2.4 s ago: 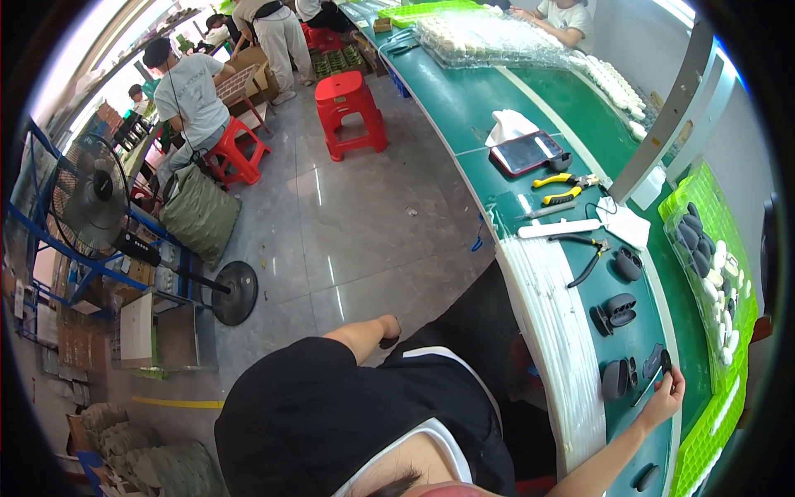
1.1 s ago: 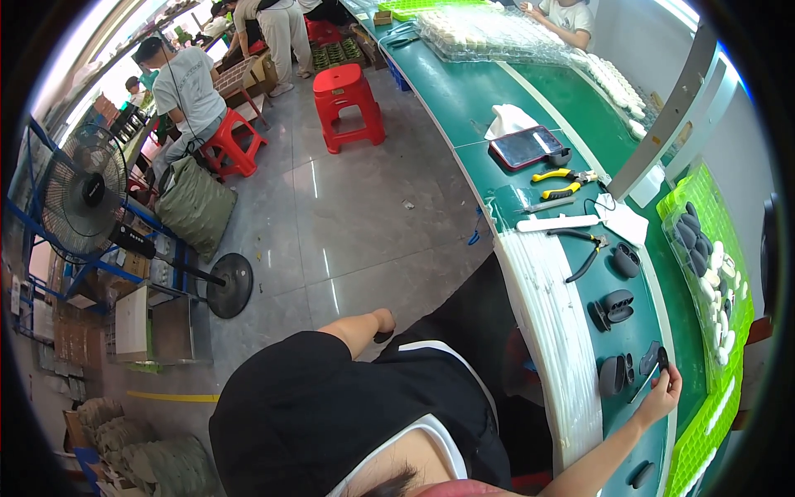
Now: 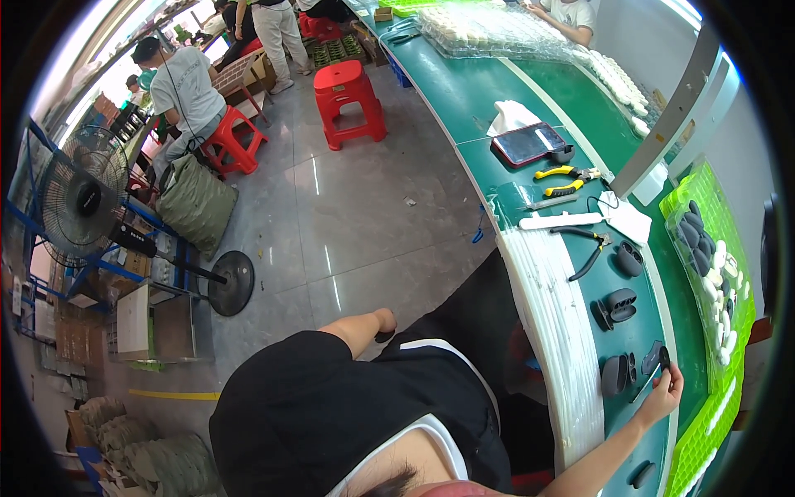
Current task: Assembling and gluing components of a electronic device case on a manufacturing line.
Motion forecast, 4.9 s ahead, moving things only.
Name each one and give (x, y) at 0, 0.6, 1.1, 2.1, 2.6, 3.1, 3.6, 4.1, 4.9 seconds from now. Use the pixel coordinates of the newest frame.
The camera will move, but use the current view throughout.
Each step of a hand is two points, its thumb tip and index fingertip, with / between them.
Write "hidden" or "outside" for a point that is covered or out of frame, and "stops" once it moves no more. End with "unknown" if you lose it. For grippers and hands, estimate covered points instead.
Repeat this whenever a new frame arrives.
dark gray earbud case shell: (384, 337) (380, 242) (383, 273) (388, 334) (379, 335) (384, 337) stops
left hand: (391, 326)/(387, 325) (384, 226)/(383, 227) (270, 179)/(268, 176) (398, 328)/(393, 326) (386, 329)/(381, 327) (394, 331)/(391, 328) (390, 334)/(388, 332) (394, 331)/(389, 328) (391, 340)/(388, 336)

